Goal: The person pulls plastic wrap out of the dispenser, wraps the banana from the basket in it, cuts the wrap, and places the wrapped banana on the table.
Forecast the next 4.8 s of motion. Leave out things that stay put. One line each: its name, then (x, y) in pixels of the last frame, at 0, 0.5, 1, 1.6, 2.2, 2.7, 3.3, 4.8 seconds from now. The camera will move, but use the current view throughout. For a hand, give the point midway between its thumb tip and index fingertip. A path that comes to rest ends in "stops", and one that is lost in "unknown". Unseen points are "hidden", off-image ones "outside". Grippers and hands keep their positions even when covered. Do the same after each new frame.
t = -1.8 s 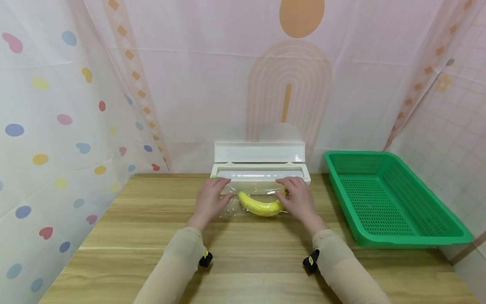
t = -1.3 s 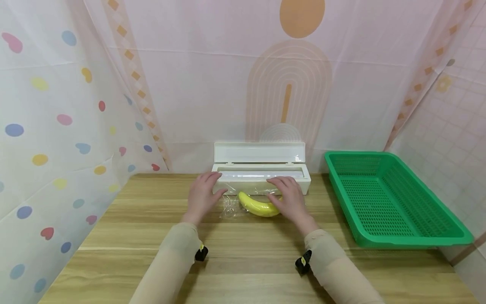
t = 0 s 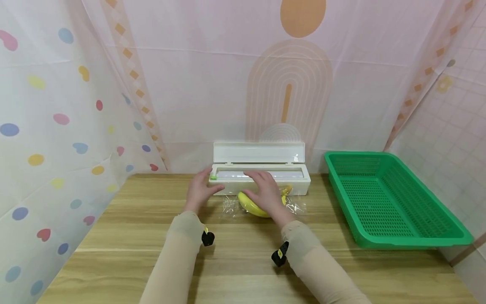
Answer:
right hand: (232, 180) (226, 176) (221, 171) (214, 170) (207, 173) (204, 176) stops

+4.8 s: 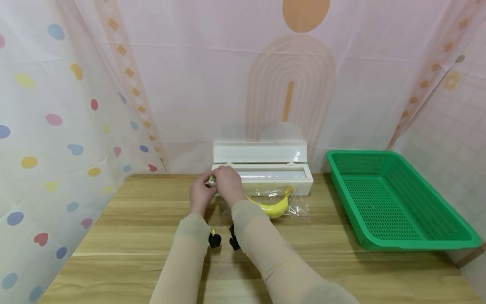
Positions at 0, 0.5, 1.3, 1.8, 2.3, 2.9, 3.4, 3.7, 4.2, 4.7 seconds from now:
small green cutter slider: (213, 179) (213, 179) (217, 178) (217, 178) (218, 179) (224, 178) (227, 179) (229, 179) (232, 179) (236, 179)
right hand: (204, 177) (207, 179) (210, 179) (211, 179) (212, 181) (216, 178) (219, 177) (221, 177) (225, 177) (228, 177)

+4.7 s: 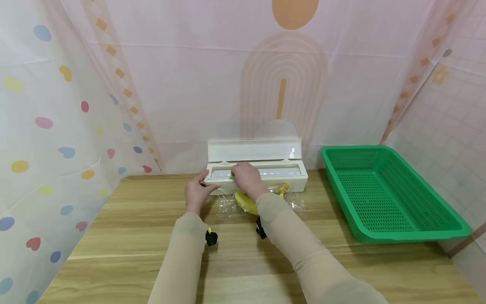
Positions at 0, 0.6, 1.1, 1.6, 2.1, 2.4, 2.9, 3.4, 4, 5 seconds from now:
small green cutter slider: (232, 177) (238, 177) (243, 177) (248, 176) (251, 177) (252, 176) (253, 177) (254, 177) (258, 176) (281, 176)
right hand: (223, 176) (230, 175) (235, 175) (240, 175) (243, 175) (243, 175) (245, 174) (246, 175) (248, 175) (271, 174)

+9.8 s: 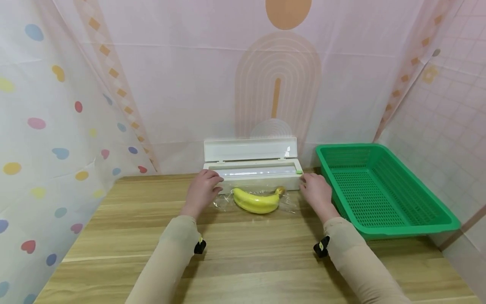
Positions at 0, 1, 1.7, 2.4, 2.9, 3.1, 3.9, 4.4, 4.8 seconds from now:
left hand: (212, 183) (212, 187) (208, 189) (209, 191) (210, 196) (210, 197) (215, 191) (236, 198) (238, 201)
right hand: (289, 181) (284, 188) (283, 190) (284, 191) (286, 194) (286, 195) (277, 190) (259, 199) (253, 204)

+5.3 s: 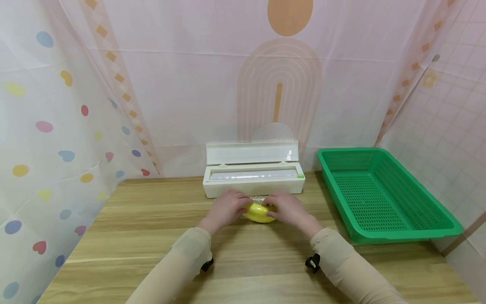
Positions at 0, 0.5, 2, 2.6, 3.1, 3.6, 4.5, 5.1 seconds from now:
yellow banana bunch: (259, 213) (258, 214) (263, 223) (263, 220) (265, 224) stops
clear plastic wrap sheet: (259, 209) (258, 210) (259, 218) (262, 219) (260, 232) stops
left hand: (238, 206) (238, 208) (240, 234) (252, 244) (255, 224) (245, 199) (251, 195) (253, 199)
right hand: (253, 209) (253, 212) (258, 227) (260, 228) (266, 223) (273, 206) (266, 202) (261, 203)

